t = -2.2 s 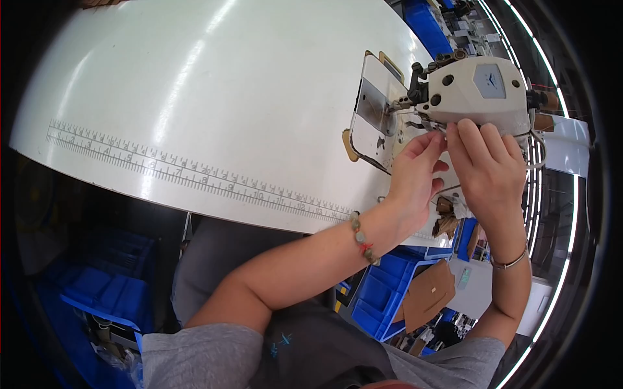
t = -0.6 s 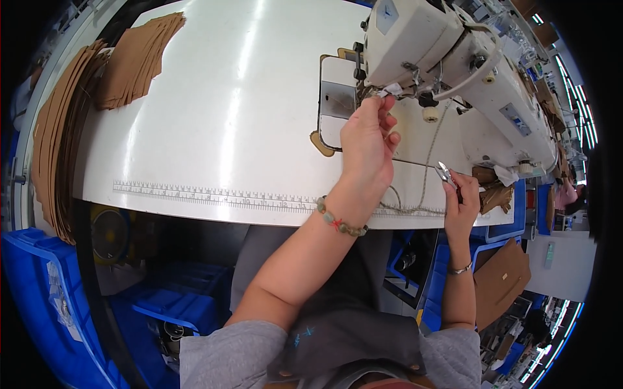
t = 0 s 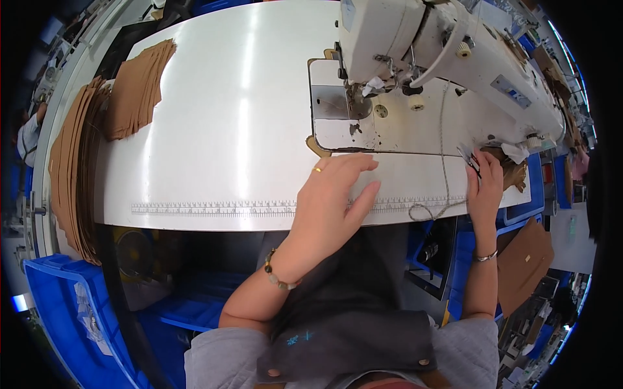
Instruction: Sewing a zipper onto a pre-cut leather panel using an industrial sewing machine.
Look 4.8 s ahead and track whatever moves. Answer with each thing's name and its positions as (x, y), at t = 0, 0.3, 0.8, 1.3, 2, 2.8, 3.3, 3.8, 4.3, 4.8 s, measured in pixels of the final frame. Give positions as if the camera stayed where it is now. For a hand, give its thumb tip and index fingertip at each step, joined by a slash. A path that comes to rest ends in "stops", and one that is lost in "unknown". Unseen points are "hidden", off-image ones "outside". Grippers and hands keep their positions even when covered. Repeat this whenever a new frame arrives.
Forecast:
brown fabric lining piece: (131, 94) (131, 94) (131, 94) (131, 94) (137, 83) (300, 175) (360, 188) (362, 193) (371, 190) (374, 178)
left hand: (372, 185)/(369, 161) (352, 199)/(349, 149) (327, 107)/(326, 89) (323, 88)/(328, 70) (141, 84)/(139, 91) (272, 186)/(281, 160) (332, 191)/(319, 186) (326, 157)/(342, 132) (337, 161)/(350, 128) (347, 140)/(351, 108)
right hand: (470, 168)/(474, 151) (429, 212)/(426, 186) (415, 194)/(420, 164) (414, 193)/(420, 163) (417, 191)/(424, 163) (409, 195)/(413, 169) (366, 166)/(368, 141) (359, 164)/(359, 134) (370, 147)/(358, 127) (380, 129)/(363, 112)

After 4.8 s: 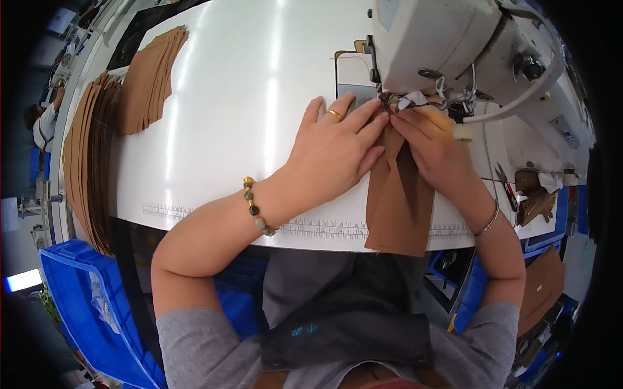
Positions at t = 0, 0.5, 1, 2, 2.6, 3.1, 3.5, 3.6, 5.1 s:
brown fabric lining piece: (400, 193) (417, 170) (379, 153) (410, 166) (425, 174) (433, 188) (420, 187) stops
brown zipper with gold teeth: hidden hidden hidden hidden hidden hidden hidden (528, 199) (546, 224)
left hand: (375, 149)/(383, 113) (254, 206)/(238, 207) (255, 284)/(249, 279) (283, 239)/(287, 232) (316, 265)/(327, 269) (346, 238)/(358, 203) (348, 238)/(359, 201) (349, 239)/(359, 201) (362, 239)/(373, 207)
right hand: (413, 139)/(395, 118) (441, 130)/(409, 109) (395, 212)/(373, 194) (373, 248)/(362, 226) (378, 234)/(382, 229) (403, 257)/(407, 247) (540, 205)/(541, 194) (537, 200)/(537, 188) (560, 208)/(570, 207)

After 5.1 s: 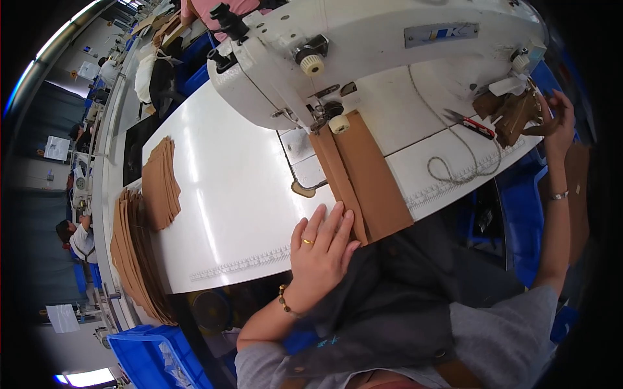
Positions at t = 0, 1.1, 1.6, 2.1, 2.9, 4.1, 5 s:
brown fabric lining piece: (362, 180) (364, 185) (367, 193) (366, 193) (376, 190) (383, 191) (382, 189)
brown zipper with gold teeth: (541, 124) (382, 181) (375, 181) (372, 187) (357, 182) (364, 192) (362, 192)
left hand: (356, 240)/(349, 212) (350, 192)/(327, 149) (355, 202)/(333, 159) (355, 202)/(335, 157) (352, 203)/(333, 166) (349, 208)/(334, 164) (331, 188)/(337, 165)
right hand: (545, 98)/(552, 87) (365, 162)/(346, 153) (365, 175)/(355, 168) (364, 176)/(347, 170) (360, 174)/(348, 163) (373, 171)/(344, 146) (368, 182)/(341, 145)

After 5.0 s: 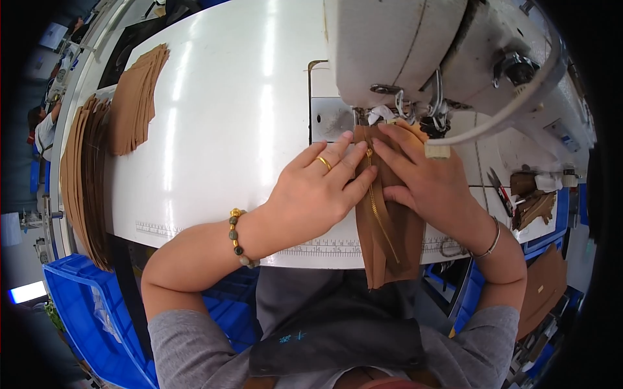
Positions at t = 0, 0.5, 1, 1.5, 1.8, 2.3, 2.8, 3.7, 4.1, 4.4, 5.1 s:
brown fabric lining piece: (401, 216) (399, 215) (399, 214) (398, 217) (400, 215) (402, 210) (400, 202) (401, 202) (401, 201) (393, 194) (394, 194)
brown zipper with gold teeth: (378, 208) (377, 206) (375, 204) (376, 203) (378, 198) (380, 194) (381, 188) (381, 190) (382, 189) (380, 188) (364, 183)
left hand: (345, 187)/(365, 166) (349, 191)/(363, 157) (348, 196)/(361, 157) (352, 192)/(362, 153) (353, 188)/(363, 149) (352, 186)/(363, 144) (354, 181)/(363, 138) (352, 180)/(364, 141) (353, 180)/(365, 140) (349, 176)/(365, 138) (348, 236)/(363, 205)
right hand: (385, 197)/(380, 145) (395, 195)/(378, 147) (386, 198)/(382, 149) (389, 200)/(380, 145) (392, 195)/(380, 140) (394, 192)/(381, 137) (394, 183)/(381, 131) (387, 186)/(378, 128) (389, 184)/(380, 131) (398, 216)/(398, 195) (370, 266)/(367, 261)

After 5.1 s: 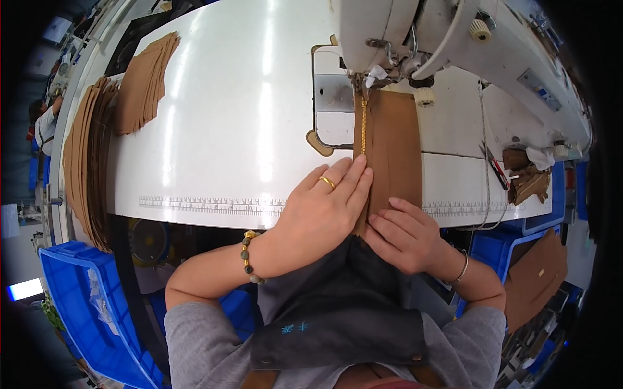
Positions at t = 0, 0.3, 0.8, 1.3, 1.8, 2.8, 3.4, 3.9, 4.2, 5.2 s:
brown fabric lining piece: (392, 161) (394, 160) (396, 160) (396, 177) (390, 164) (388, 162) (388, 163) (373, 206) (374, 209) (420, 210)
brown zipper with gold teeth: (364, 152) (369, 155) (370, 157) (369, 156) (370, 160) (371, 161) (367, 164) (367, 228) (369, 224) (367, 179)
brown slotted leather panel: (76, 160) (76, 160) (76, 160) (76, 160) (76, 160) (73, 164) (269, 200) (340, 217) (341, 215) (333, 193)
left hand: (351, 203)/(364, 171) (356, 210)/(373, 178) (361, 212)/(375, 182) (370, 222)/(372, 187) (294, 215)/(293, 188) (57, 166)/(56, 169) (298, 255)/(322, 204) (363, 160)/(367, 124) (354, 156)/(356, 113) (346, 123)/(348, 91)
right hand: (372, 234)/(369, 228) (372, 239)/(370, 236) (365, 247)/(371, 238) (369, 166)/(362, 122) (373, 194)/(366, 125) (376, 189)/(369, 120) (373, 186)/(369, 123) (372, 173)/(369, 127) (374, 170)/(370, 131) (379, 173)/(375, 133)

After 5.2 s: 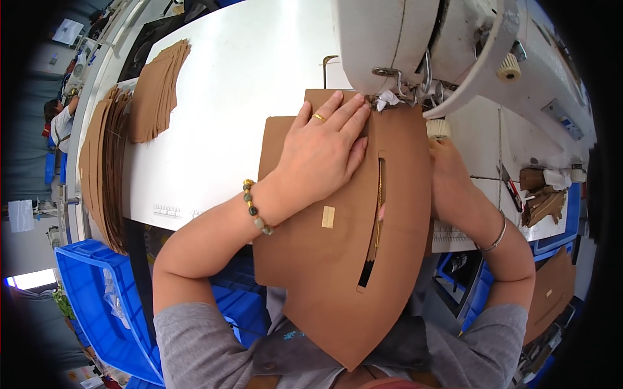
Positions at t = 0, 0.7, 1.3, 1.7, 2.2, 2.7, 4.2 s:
brown zipper with gold teeth: (378, 199) (378, 186) (379, 182) stops
brown slotted leather panel: (343, 212) (347, 190) (345, 185) stops
left hand: (359, 140)/(362, 105) (355, 149)/(358, 116) (356, 149)/(367, 123) (354, 153)/(368, 127) (356, 150)/(369, 123) (357, 152)/(369, 124) (370, 160)/(368, 124)
right hand: (391, 193)/(388, 152) (396, 180)/(379, 146) (398, 178)/(380, 143) (395, 180)/(379, 143) (394, 179)/(380, 145) (397, 178)/(379, 141) (387, 175)/(391, 125)

